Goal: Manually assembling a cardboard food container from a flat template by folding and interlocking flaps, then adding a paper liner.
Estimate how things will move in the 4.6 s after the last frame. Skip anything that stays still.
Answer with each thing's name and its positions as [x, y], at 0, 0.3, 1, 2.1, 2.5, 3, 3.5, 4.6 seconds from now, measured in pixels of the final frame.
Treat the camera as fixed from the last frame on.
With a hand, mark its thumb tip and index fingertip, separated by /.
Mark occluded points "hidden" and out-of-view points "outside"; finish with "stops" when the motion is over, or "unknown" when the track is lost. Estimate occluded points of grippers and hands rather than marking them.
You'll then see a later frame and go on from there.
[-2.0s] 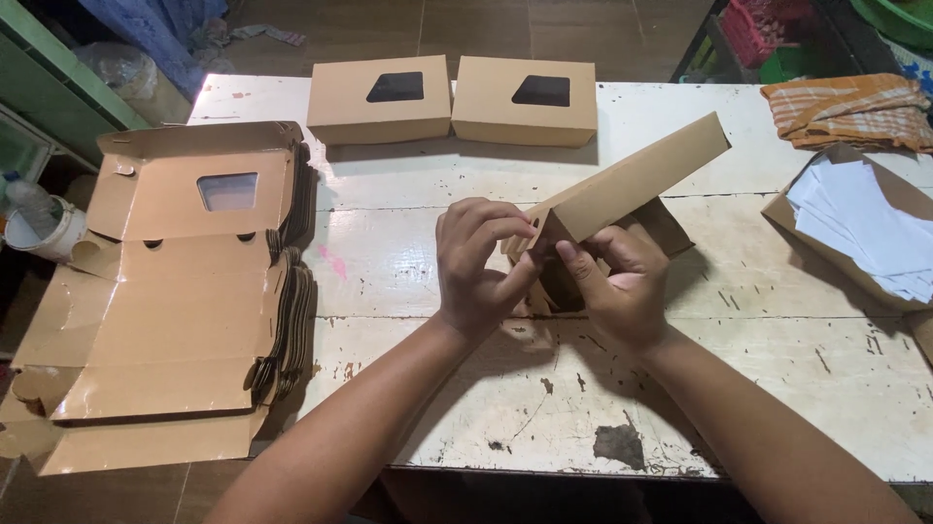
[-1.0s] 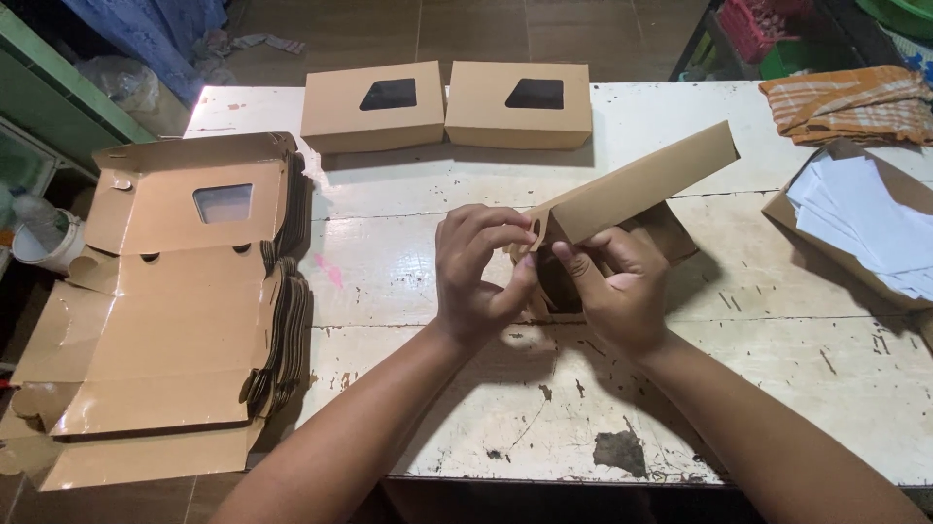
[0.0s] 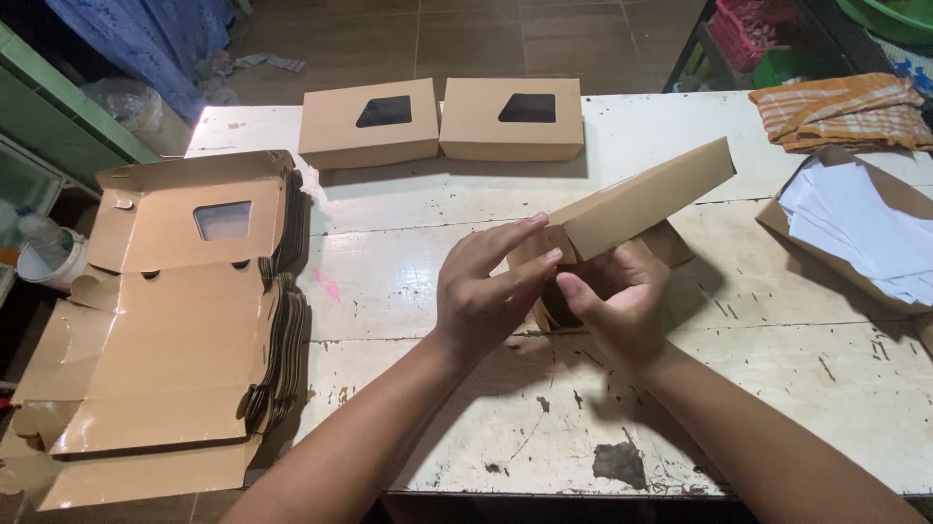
brown cardboard food box with window: [609, 233] [616, 231] [617, 229] [547, 221] [548, 235] [547, 234] [536, 234] [500, 242]
left hand: [552, 264]/[565, 259] [555, 268]/[548, 218] [542, 272]/[542, 205] [487, 236]/[467, 168] [486, 244]/[480, 177] [479, 231]/[482, 201] [453, 204]/[467, 202] [448, 210]/[453, 228]
right hand: [554, 264]/[566, 268] [562, 249]/[563, 278] [558, 244]/[567, 261] [586, 229]/[582, 188] [575, 242]/[572, 204] [574, 236]/[568, 210] [687, 199]/[706, 132] [863, 203]/[901, 193]

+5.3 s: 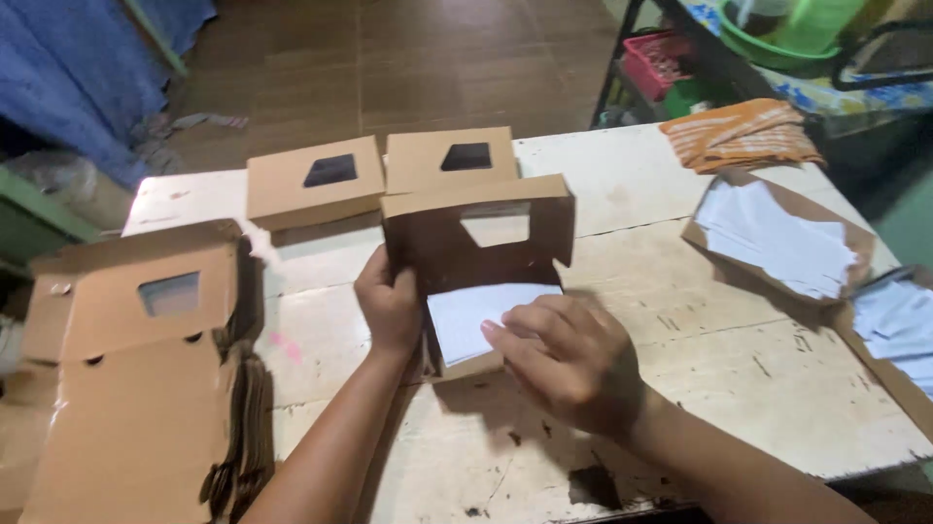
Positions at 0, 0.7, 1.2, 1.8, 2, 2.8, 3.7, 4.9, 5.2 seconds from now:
brown cardboard food box with window: [481, 269] [511, 273] [501, 277] [451, 275] [452, 269] [475, 272] [467, 254] [477, 273] [488, 270]
white paper liner sheet: [484, 319] [506, 325] [512, 325] [485, 332] [485, 333] [489, 324] [471, 307] [478, 294] [485, 293]
small white paper slip: hidden hidden hidden hidden hidden [552, 277] [448, 323] hidden hidden
left hand: [405, 276]/[416, 261] [428, 263]/[439, 257] [422, 276]/[438, 256] [403, 270]/[400, 281] [406, 261]/[409, 263] [399, 281]/[413, 257] [389, 250]/[398, 233] [401, 234]/[414, 235] [418, 243]/[417, 226]
right hand: [510, 339]/[496, 331] [436, 402]/[472, 376] [458, 388]/[489, 375] outside/[892, 289] outside/[882, 333] [573, 274]/[561, 270] [538, 309]/[552, 245] [532, 341]/[532, 244] [537, 324]/[537, 232]

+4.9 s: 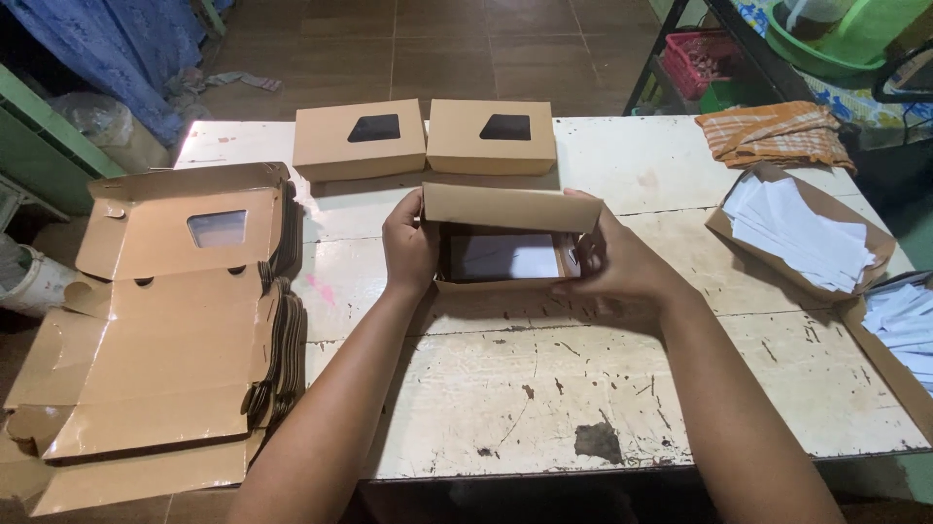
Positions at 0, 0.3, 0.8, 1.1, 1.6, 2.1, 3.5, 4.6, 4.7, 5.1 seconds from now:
brown cardboard food box with window: [507, 237] [517, 236] [528, 225] [521, 225] [557, 246] [566, 234] [583, 246] [565, 256] [568, 258] [534, 238]
left hand: [439, 193]/[450, 196] [453, 205]/[453, 189] [498, 259]/[481, 185] [500, 269]/[489, 200] [503, 291]/[514, 216] [497, 267]/[495, 221] [497, 269]/[502, 276] [506, 248]/[486, 206] [505, 245]/[489, 208] [480, 230]/[469, 168]
right hand: [553, 306]/[561, 216] [559, 291]/[568, 204] [569, 271]/[578, 207] [548, 275]/[543, 217] [524, 296]/[508, 231] [533, 281]/[533, 206] [512, 293]/[515, 229] [587, 223]/[597, 204] [605, 214]/[621, 202] [566, 221]/[603, 165]

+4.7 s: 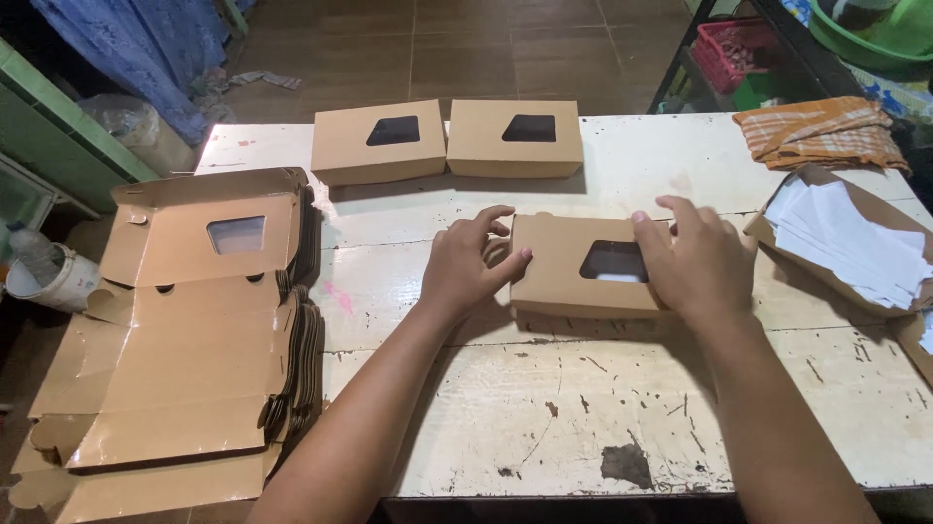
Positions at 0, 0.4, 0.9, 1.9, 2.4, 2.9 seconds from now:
brown cardboard food box with window: [595, 268] [560, 248] [560, 256] [564, 286] [567, 309] [634, 196]
left hand: [528, 255]/[512, 214] [503, 240]/[491, 174] [493, 251]/[490, 210] [510, 257]/[516, 237] [494, 247]/[516, 254] [481, 232]/[517, 230]
right hand: [636, 221]/[653, 207] [595, 231]/[635, 170] [618, 246]/[638, 204] [555, 298]/[595, 218] [532, 372]/[508, 273] [609, 265]/[589, 146]

